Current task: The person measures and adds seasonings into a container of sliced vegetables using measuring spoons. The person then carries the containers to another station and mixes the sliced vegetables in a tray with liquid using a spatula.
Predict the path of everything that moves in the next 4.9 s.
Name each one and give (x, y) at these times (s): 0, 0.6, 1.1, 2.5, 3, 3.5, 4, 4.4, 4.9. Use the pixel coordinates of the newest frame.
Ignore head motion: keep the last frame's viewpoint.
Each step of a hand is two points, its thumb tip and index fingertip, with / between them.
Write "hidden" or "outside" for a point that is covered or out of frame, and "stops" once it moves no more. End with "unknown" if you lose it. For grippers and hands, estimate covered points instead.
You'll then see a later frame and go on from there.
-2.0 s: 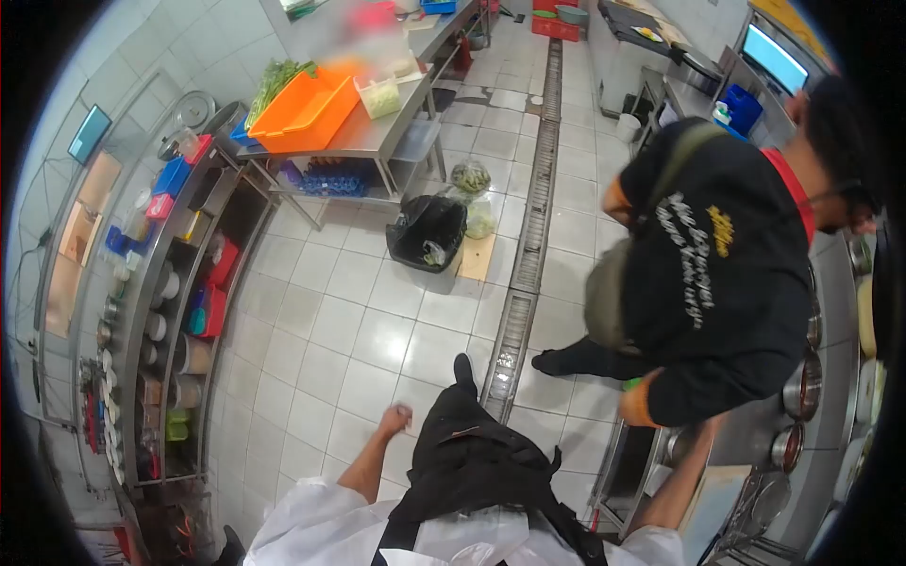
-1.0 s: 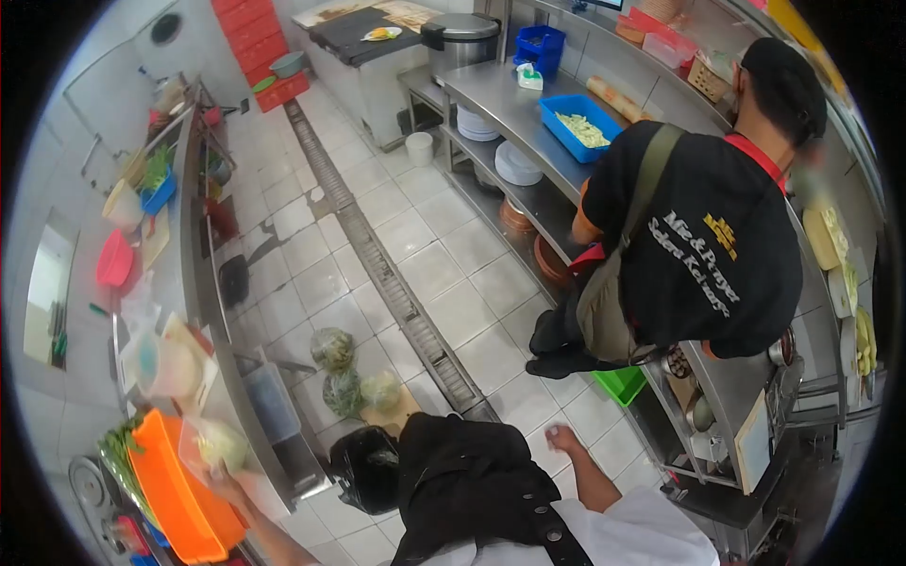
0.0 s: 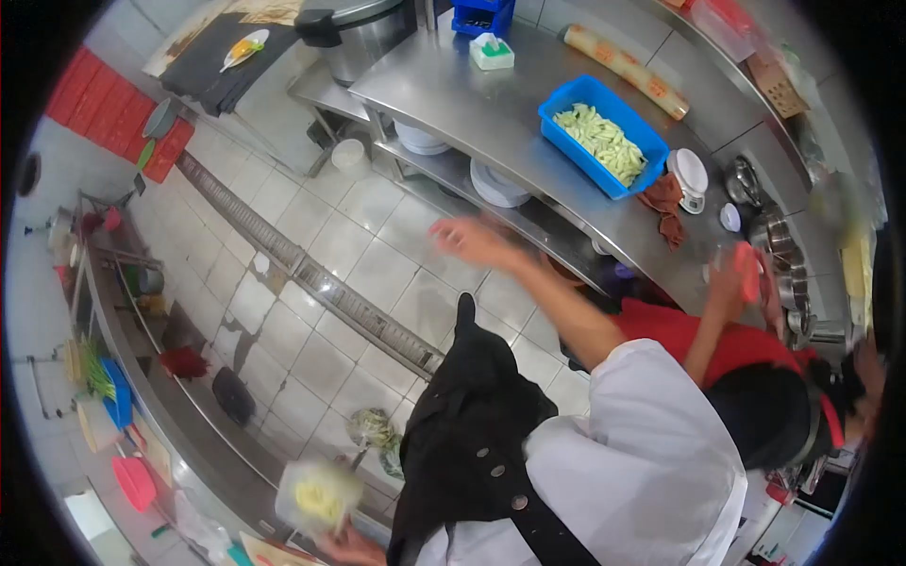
square clear container of sliced vegetables: (319, 498) (550, 98) (515, 60) (478, 98) stops
left hand: (338, 516)/(323, 515) (509, 74)/(511, 48) (444, 72)/(443, 85) (468, 75)/(449, 74) (471, 69)/(460, 73) (453, 69)/(461, 64) (465, 64)/(462, 70) (466, 60)/(463, 65) unknown
right hand: (441, 243)/(434, 231) (557, 111)/(565, 118) (495, 63)/(500, 69) (490, 136)/(515, 130) (363, 353)/(361, 362) outside/(283, 564) outside outside unknown

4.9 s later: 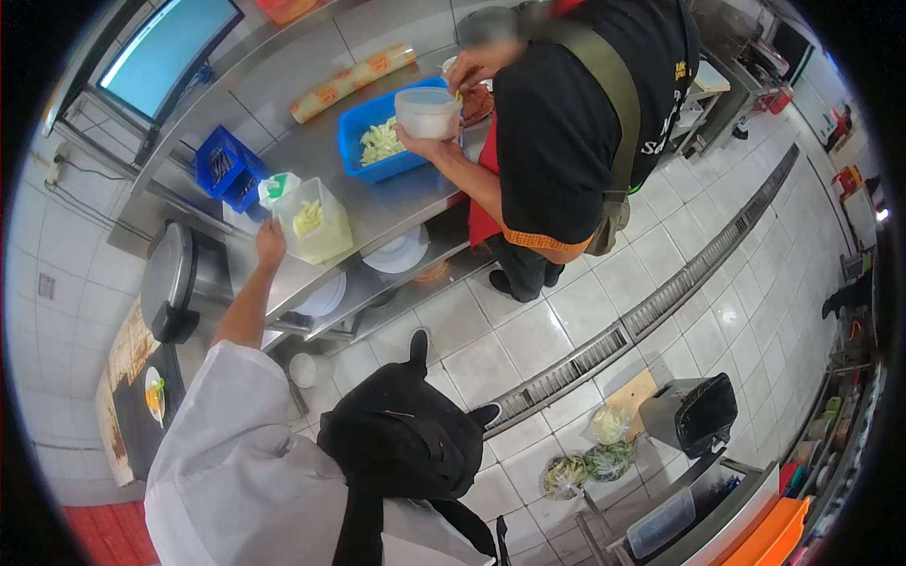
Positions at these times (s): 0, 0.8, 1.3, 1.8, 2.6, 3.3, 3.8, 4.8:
rounded translucent tub of seasoning: hidden (470, 335) (356, 203) (371, 183) (385, 189) stops

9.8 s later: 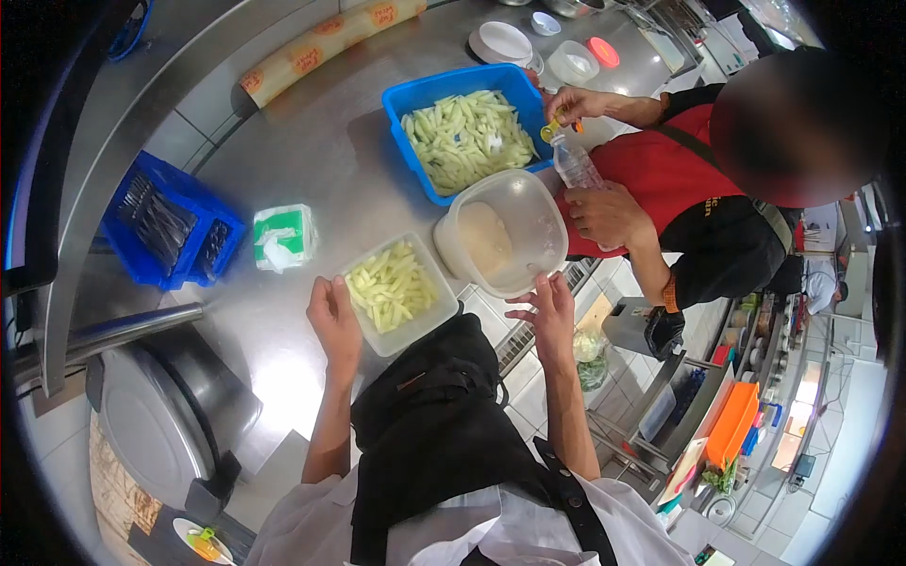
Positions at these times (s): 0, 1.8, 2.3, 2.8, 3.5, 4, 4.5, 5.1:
left hand: (337, 276)/(335, 305) (338, 278)/(337, 304) (338, 278)/(337, 304) (338, 278)/(337, 305) (338, 278)/(337, 305) (360, 270)/(357, 298) stops

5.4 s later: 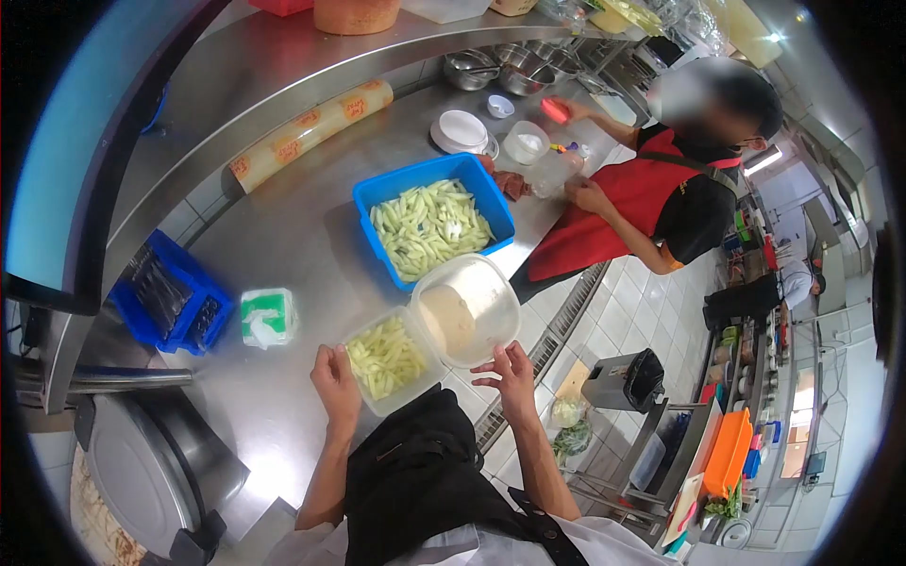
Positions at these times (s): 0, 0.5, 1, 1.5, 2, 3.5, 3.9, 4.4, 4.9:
rounded translucent tub of seasoning: (463, 311) (463, 311) (463, 311) (463, 311) (463, 311) (464, 312) (482, 313) (513, 351) (521, 378)
set of colorful measuring spoons: (565, 149) (565, 149) (565, 149) (565, 149) (566, 143) (586, 283) (575, 368) (647, 409) (626, 413)
left hand: (340, 346)/(336, 370) (341, 345)/(337, 368) (341, 360)/(334, 366) (305, 374)/(294, 372) (377, 410)/(382, 415) (433, 331)/(421, 322) (458, 334)/(439, 322) (486, 364)/(478, 349) (498, 384)/(492, 370)
right hand: (499, 346)/(491, 348) (499, 344)/(491, 348) (532, 331)/(534, 327) (565, 209)/(565, 198) (562, 155)/(569, 145) (589, 292)/(583, 280) (590, 370)/(584, 361) (624, 413)/(627, 413) (612, 412)/(601, 413)

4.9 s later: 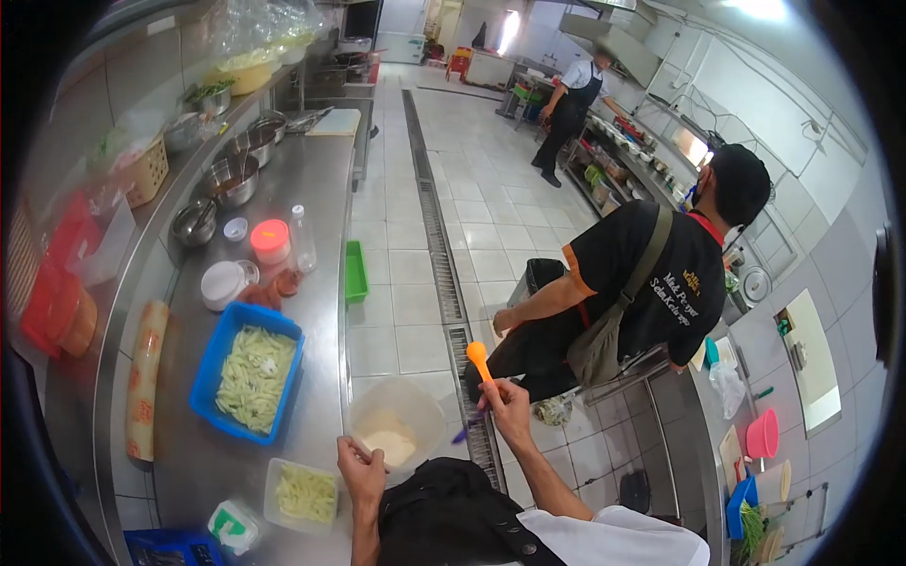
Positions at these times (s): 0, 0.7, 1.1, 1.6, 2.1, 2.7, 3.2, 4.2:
rounded translucent tub of seasoning: (394, 427) (394, 417) (404, 420) (409, 435) (423, 450) (425, 494) (416, 549) outside
set of colorful measuring spoons: (484, 385) (530, 352) (495, 367) (436, 421) (450, 448) (446, 514) (433, 563) (352, 525)
left hand: (377, 451)/(361, 446) (376, 441)/(360, 433) (381, 443)/(367, 433) (391, 457)/(377, 451) (417, 480)/(402, 477) (422, 527)/(408, 525) outside outside
right hand: (487, 383)/(481, 391) (520, 351)/(515, 350) (498, 360)/(490, 365) (452, 425)/(446, 420) (415, 479)/(418, 476) (449, 511)/(447, 512) (434, 556)/(435, 563) (342, 509)/(338, 512)

